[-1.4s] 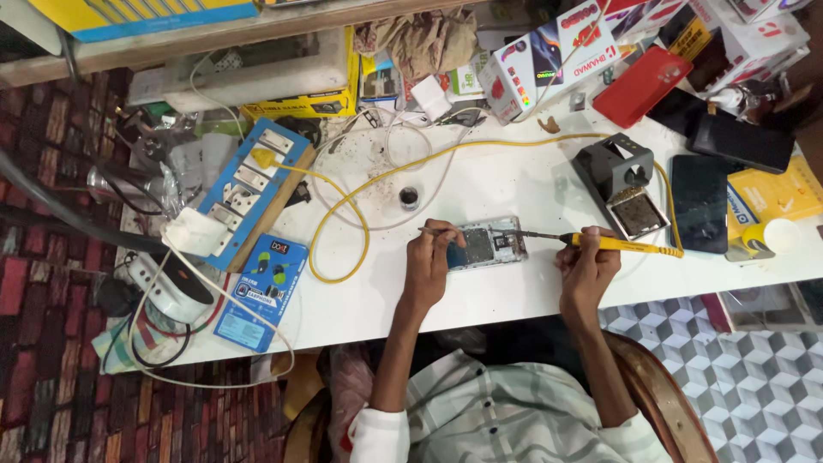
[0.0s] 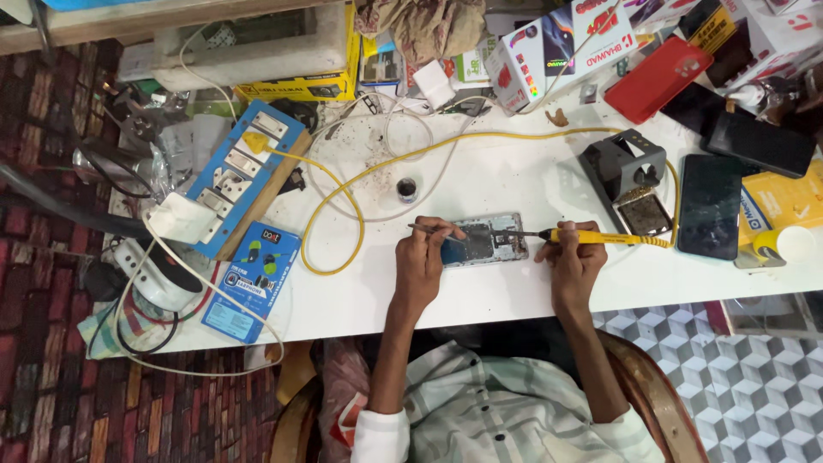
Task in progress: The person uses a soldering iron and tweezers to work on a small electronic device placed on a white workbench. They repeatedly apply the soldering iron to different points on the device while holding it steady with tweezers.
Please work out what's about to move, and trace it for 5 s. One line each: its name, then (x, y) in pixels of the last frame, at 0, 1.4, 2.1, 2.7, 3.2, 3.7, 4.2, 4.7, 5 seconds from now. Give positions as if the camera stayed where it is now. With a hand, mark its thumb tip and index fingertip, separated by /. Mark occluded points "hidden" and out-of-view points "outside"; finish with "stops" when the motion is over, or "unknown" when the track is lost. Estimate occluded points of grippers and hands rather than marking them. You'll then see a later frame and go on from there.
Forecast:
yellow soldering iron: (581, 237) (581, 235) (581, 237) (598, 237) (602, 248) (607, 248) (600, 246) stops
thin metal tweezers: (430, 229) (430, 229) (438, 230) (438, 229) (440, 225) (445, 226) stops
left hand: (441, 227)/(446, 229) (443, 227)/(448, 228) (449, 230)/(451, 230) (450, 229)/(456, 228) (446, 219)/(461, 226) (450, 223)/(463, 229) (457, 231)/(467, 235) stops
right hand: (570, 225)/(560, 232) (571, 223)/(558, 230) (567, 224)/(556, 232) (599, 226)/(584, 232) (599, 233)/(587, 245) (609, 233)/(593, 244) (598, 230)/(586, 241) stops

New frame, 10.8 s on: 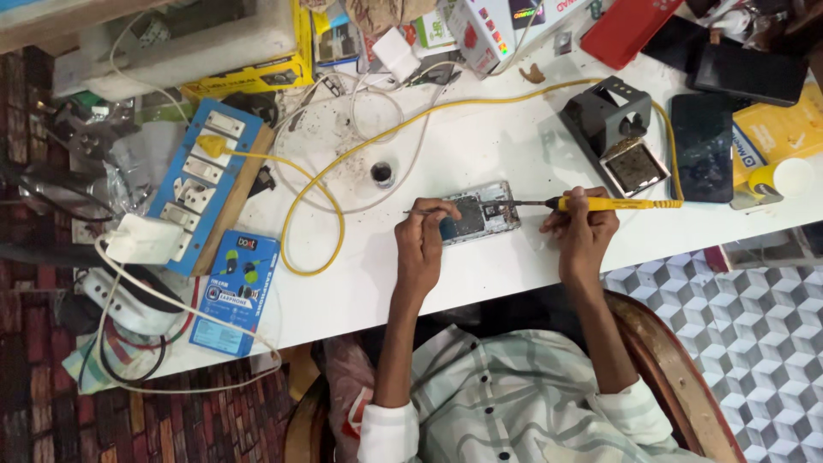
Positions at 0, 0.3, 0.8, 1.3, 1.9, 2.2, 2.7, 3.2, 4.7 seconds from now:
right hand: (581, 187)/(568, 202) (580, 187)/(567, 200) (571, 188)/(557, 198) (570, 186)/(557, 196) (565, 186)/(552, 194) (565, 187)/(553, 193) (566, 187)/(553, 193) (580, 187)/(563, 194) (579, 189)/(565, 199)

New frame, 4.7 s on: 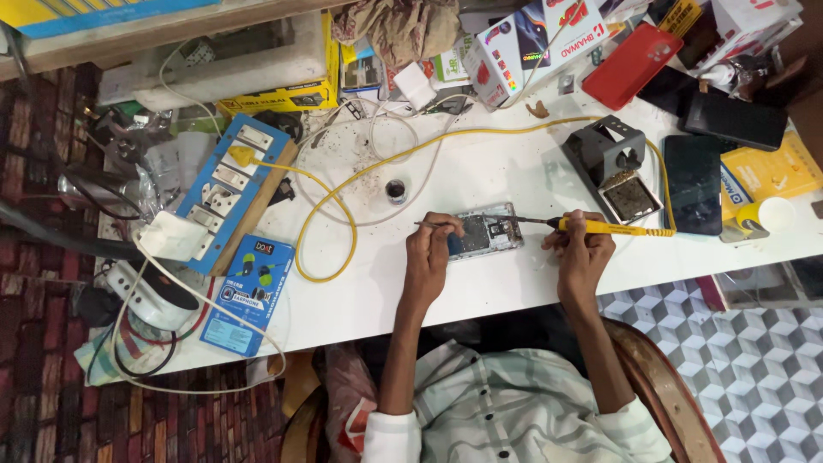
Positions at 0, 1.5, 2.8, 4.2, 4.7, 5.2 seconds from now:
thin metal tweezers: (435, 224) (431, 229) (417, 217) (428, 224) stops
left hand: (443, 222)/(455, 227) (440, 230)/(453, 237) (430, 213)/(442, 213) (438, 222)/(449, 230) stops
right hand: (578, 212)/(565, 221) (588, 218)/(579, 229) (593, 216)/(583, 229) (587, 218)/(577, 229) stops

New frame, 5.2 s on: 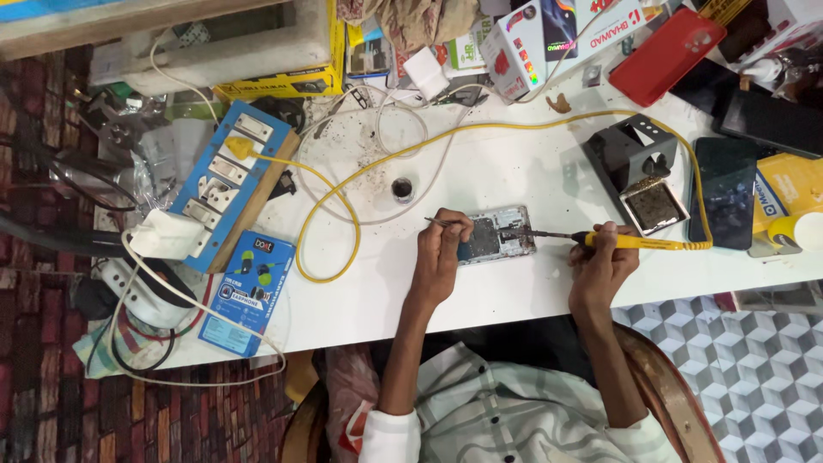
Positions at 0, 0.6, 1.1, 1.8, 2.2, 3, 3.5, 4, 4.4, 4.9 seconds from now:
yellow soldering iron: (612, 240) (612, 240) (608, 236) (612, 242) (609, 242) (607, 243) (589, 240) (596, 245) stops
right hand: (613, 224)/(601, 234) (612, 223)/(599, 235) (606, 221)/(594, 231) (611, 224)/(602, 239) (607, 225)/(599, 239) (603, 224)/(597, 239) (581, 224)/(572, 239) (591, 228)/(582, 240) (590, 232)/(581, 244) (585, 235)/(579, 243)

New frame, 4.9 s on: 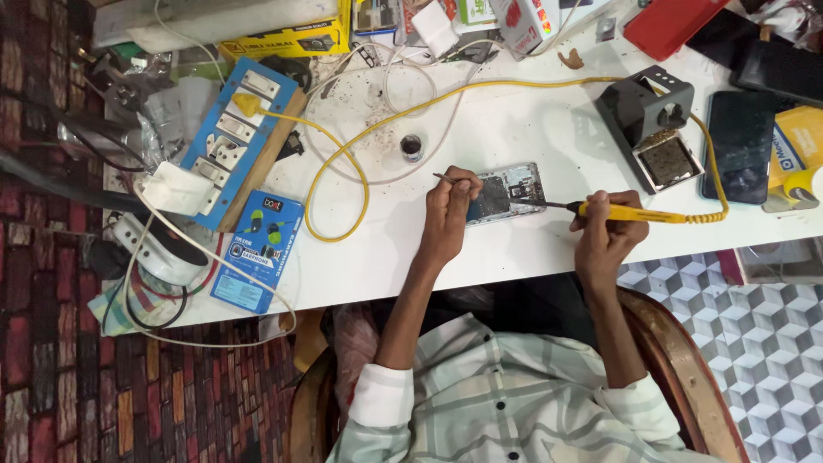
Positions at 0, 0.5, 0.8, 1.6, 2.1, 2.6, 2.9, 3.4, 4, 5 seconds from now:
yellow soldering iron: (611, 211) (606, 214) (613, 212) (616, 207) (616, 201) (626, 200) (625, 197) (613, 199) stops
right hand: (600, 194)/(593, 203) (596, 196)/(589, 207) (608, 194)/(599, 208) (611, 189)/(599, 205) (610, 183)/(596, 199) (621, 180)/(614, 197) (619, 178)/(610, 196) (606, 181)/(597, 196) stops

